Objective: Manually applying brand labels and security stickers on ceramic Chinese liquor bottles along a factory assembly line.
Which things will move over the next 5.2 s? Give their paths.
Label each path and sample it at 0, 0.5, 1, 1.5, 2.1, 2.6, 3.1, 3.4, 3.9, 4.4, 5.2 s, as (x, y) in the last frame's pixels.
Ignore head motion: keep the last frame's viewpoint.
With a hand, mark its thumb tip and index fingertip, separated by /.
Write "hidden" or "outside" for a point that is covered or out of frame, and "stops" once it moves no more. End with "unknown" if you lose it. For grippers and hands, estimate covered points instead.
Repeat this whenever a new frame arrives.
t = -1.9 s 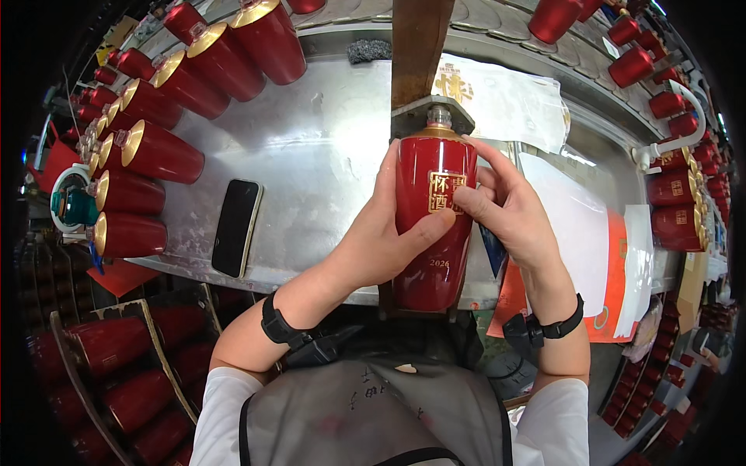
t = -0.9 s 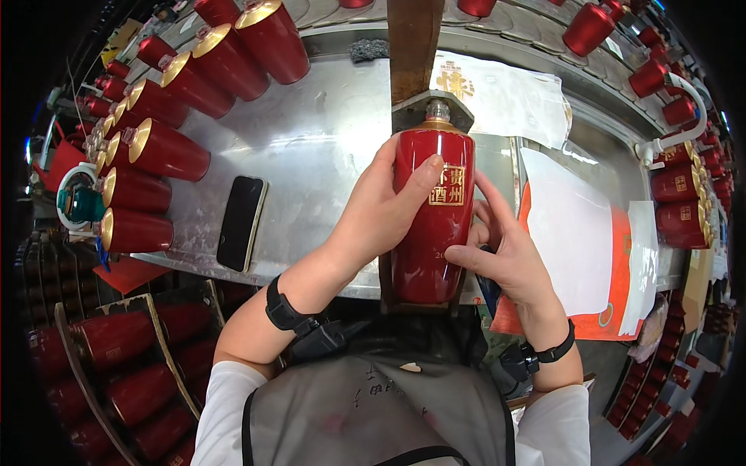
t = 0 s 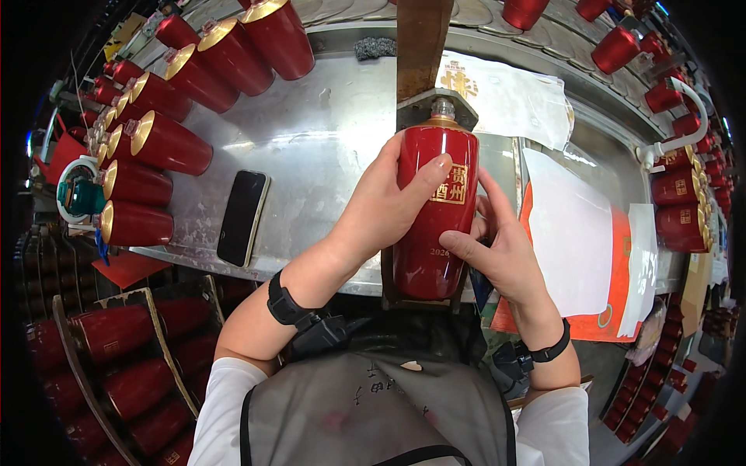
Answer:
blue squeegee card: (481, 286) (482, 285) (482, 282) (482, 279) (504, 246) (468, 290) (470, 286) (496, 257) (488, 251) (468, 189) (416, 300)
left hand: (446, 160)/(432, 142) (458, 203)/(407, 137) (455, 183)/(416, 137) (454, 184)/(421, 137) (445, 205)/(417, 144) (452, 243)/(421, 150) (454, 230)/(424, 150) (454, 244)/(424, 152) (452, 238)/(421, 149) (450, 237)/(411, 149) (401, 286)/(392, 151)
right hand: (443, 239)/(472, 170) (441, 246)/(474, 167) (447, 232)/(472, 164) (446, 231)/(473, 164) (503, 242)/(512, 204) (465, 291)/(476, 263) (477, 271)/(481, 254) (470, 197)/(478, 164) (451, 200)/(472, 152) (474, 195)/(468, 151) (457, 291)/(436, 281)

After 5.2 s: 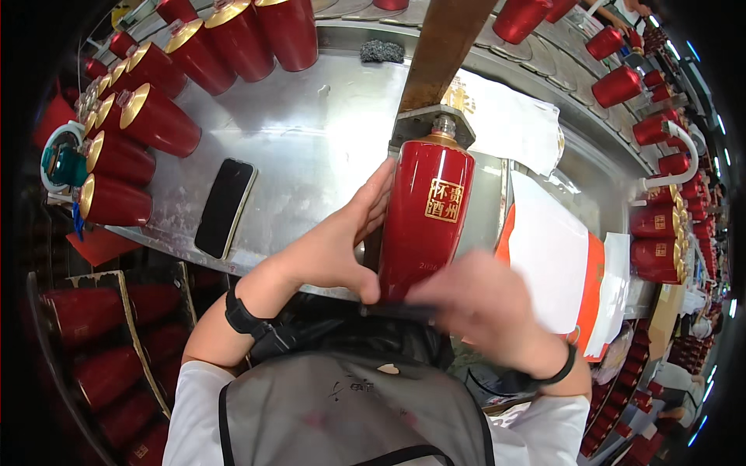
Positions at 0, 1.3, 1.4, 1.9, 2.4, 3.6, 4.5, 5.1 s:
red bottle with square gold emblem: (425, 213) (429, 250) (395, 283) hidden hidden hidden hidden hidden
red bottle with gold shoulder: (115, 202) (115, 202) (115, 202) (115, 202) (115, 202) (115, 202) (110, 206) (376, 271)
blue squeegee card: (399, 311) hidden hidden (120, 414) (114, 324) (497, 410) (495, 332) (491, 293)
left hand: (383, 296)/(387, 159) (445, 156)/(448, 182) (389, 183)/(399, 209) unknown
right hand: (439, 305)/(421, 294) (497, 215)/(496, 188) (481, 154)/(472, 128) (134, 408)/(104, 425) (116, 328)/(97, 315) (507, 404)/(478, 397) (564, 317)/(551, 315) (471, 248)/(456, 242)

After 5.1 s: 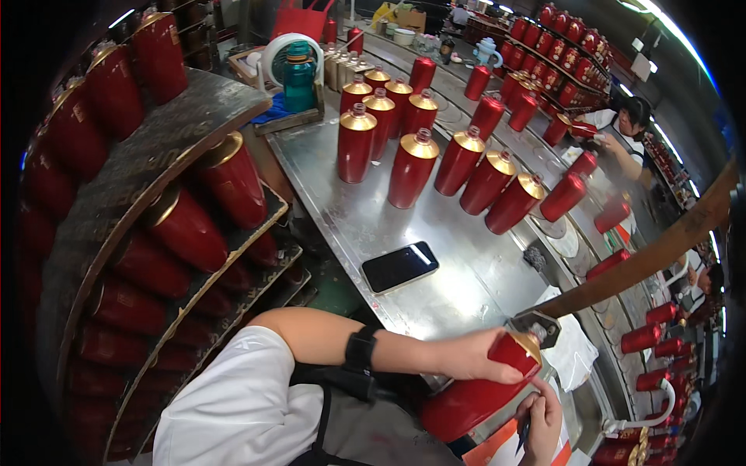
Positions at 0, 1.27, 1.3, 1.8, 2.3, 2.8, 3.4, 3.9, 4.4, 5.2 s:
red bottle with gold shoulder: (480, 387) (485, 368) (486, 369) (508, 365) (515, 359) (492, 362) (486, 364) (481, 344) (486, 334) (499, 362)
blue squeegee card: (522, 431) (507, 407) (506, 408) (538, 393) (548, 386) (566, 363) (552, 322) (577, 342) (570, 360) (547, 409)
gold character decal with green seal: hidden hidden hidden hidden hidden (560, 318) (548, 314) (583, 337) (577, 347) (551, 380)
left hand: (517, 376)/(521, 350) (528, 350)/(522, 331) (527, 351)/(521, 332) (554, 319)/(546, 338) (555, 312)/(546, 331) (535, 345)/(523, 316) (446, 398)/(495, 340) (448, 377)/(494, 333) (448, 369)/(493, 324) (468, 396)/(508, 339)
right hand: (530, 402)/(521, 397) (516, 370)/(517, 353) (516, 371)/(517, 354) (558, 349)/(532, 354) (565, 340)/(540, 343) (566, 338)/(562, 345) (547, 304)/(558, 305) (589, 327)/(591, 329) (585, 395)/(588, 394) (542, 377)/(540, 371)

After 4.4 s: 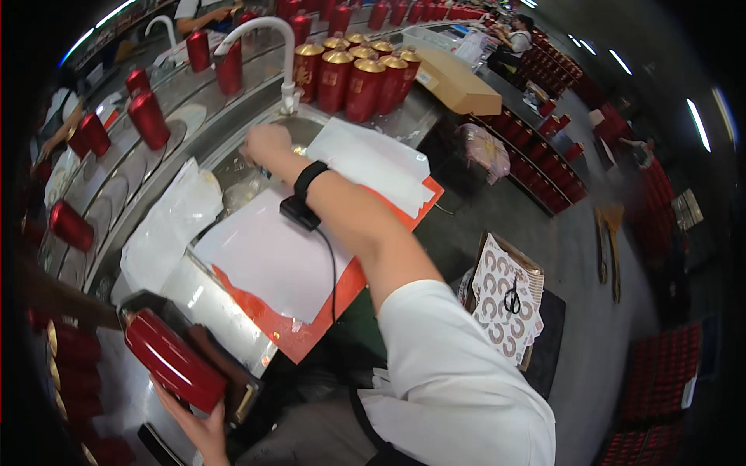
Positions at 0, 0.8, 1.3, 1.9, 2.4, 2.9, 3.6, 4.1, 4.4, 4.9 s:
red bottle with gold shoulder: (173, 359) (181, 348) (183, 352) (189, 343) (189, 342) (192, 344) (186, 345) (177, 349) (182, 356) (181, 353)
blue squeegee card: (179, 224) (190, 330) (188, 313) (261, 369) (254, 361) (254, 359) (255, 359) (207, 288) (144, 334) (150, 285)
gold character decal with green seal: (137, 267) (134, 431) (141, 387) (150, 380) (148, 376) (151, 383) (153, 389) (148, 390) (152, 388) (152, 378)
left hand: (217, 394)/(153, 377) (231, 378)/(159, 355) (220, 379)/(159, 351) (159, 324)/(151, 313) (156, 325)/(150, 313) (159, 333)/(154, 319) (209, 386)/(181, 353) (209, 387)/(173, 356) (223, 386)/(172, 360) (221, 384)/(171, 361)
right hand: (248, 154)/(251, 147) (164, 338)/(162, 334) (156, 316)/(151, 301) (220, 370)/(201, 311) (214, 363)/(202, 309) (214, 357)/(202, 312) (217, 364)/(199, 317) (183, 279)/(183, 274) (150, 333)/(135, 318) (156, 307)/(154, 290)

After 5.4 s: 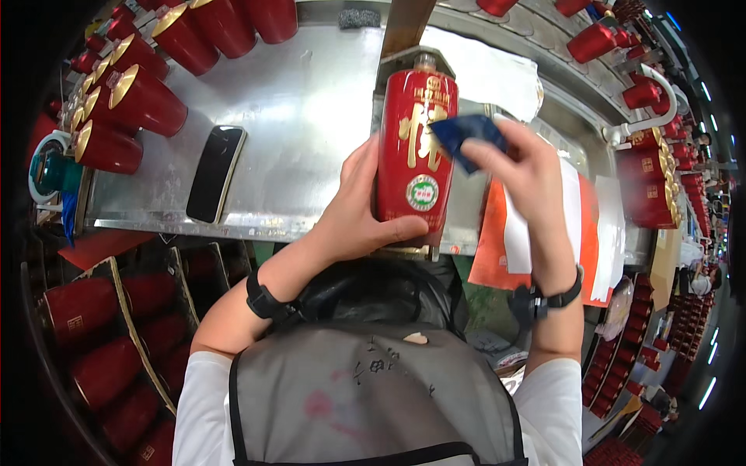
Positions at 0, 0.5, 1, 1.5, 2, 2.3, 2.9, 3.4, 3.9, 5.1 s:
blue squeegee card: (469, 140) (461, 233) (416, 252) (480, 65) (431, 152) (397, 233) (414, 184) (429, 141) (451, 137) (445, 187)
gold character decal with green seal: (423, 142) (429, 134) (443, 140) (443, 142) (428, 138) (425, 144) (416, 141) (417, 142) (417, 143) (445, 132)
left hand: (421, 240)/(380, 133) (419, 229)/(378, 121) (421, 212)/(389, 123) (412, 228)/(386, 129) (406, 231)/(381, 127) (401, 231)/(379, 133) (402, 231)/(388, 132) (404, 231)/(389, 130) (397, 235)/(388, 133) (417, 218)/(390, 121)
right hand: (491, 135)/(496, 118) (479, 244)/(462, 226) (442, 261)/(425, 230) (469, 99)/(471, 81) (460, 133)/(447, 111) (449, 172)/(429, 162) (460, 153)/(444, 135) (455, 131)/(433, 112) (460, 146)/(440, 129) (464, 206)/(447, 180)

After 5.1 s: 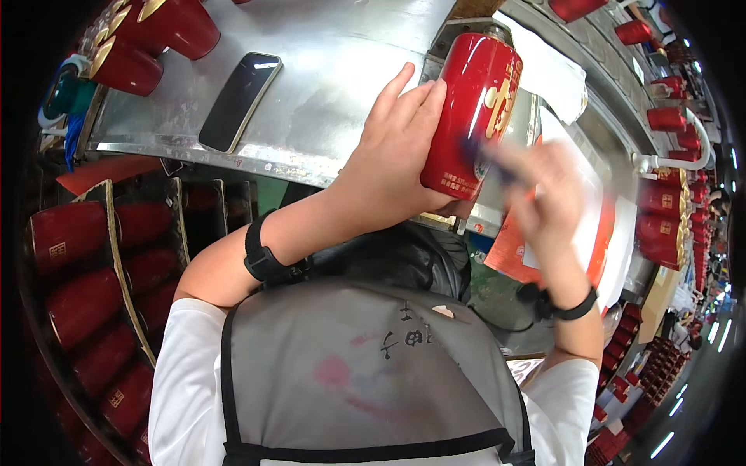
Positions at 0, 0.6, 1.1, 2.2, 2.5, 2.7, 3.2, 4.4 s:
red bottle with gold shoulder: (473, 114) (455, 113) stops
blue squeegee card: (490, 161) (577, 100) (496, 93) hidden hidden (491, 95) (613, 77) (589, 187)
gold character decal with green seal: (500, 107) (479, 113) (485, 111) stops
white decal backing sheet: (545, 70) (545, 70) (545, 70) (547, 50) (548, 49) (548, 53) (589, 47) (530, 191)
left hand: (450, 188)/(447, 83) (425, 194)/(425, 87) (381, 166)/(388, 108) (486, 8)/outside outside outside outside (468, 289)/(494, 269)
right hand: (502, 185)/(495, 154) (573, 108)/(578, 98) (483, 64)/(489, 65) (477, 70)/(474, 72) (469, 68)/(470, 68) (472, 62)/(471, 62) (615, 44)/(610, 43) (577, 170)/(584, 166)

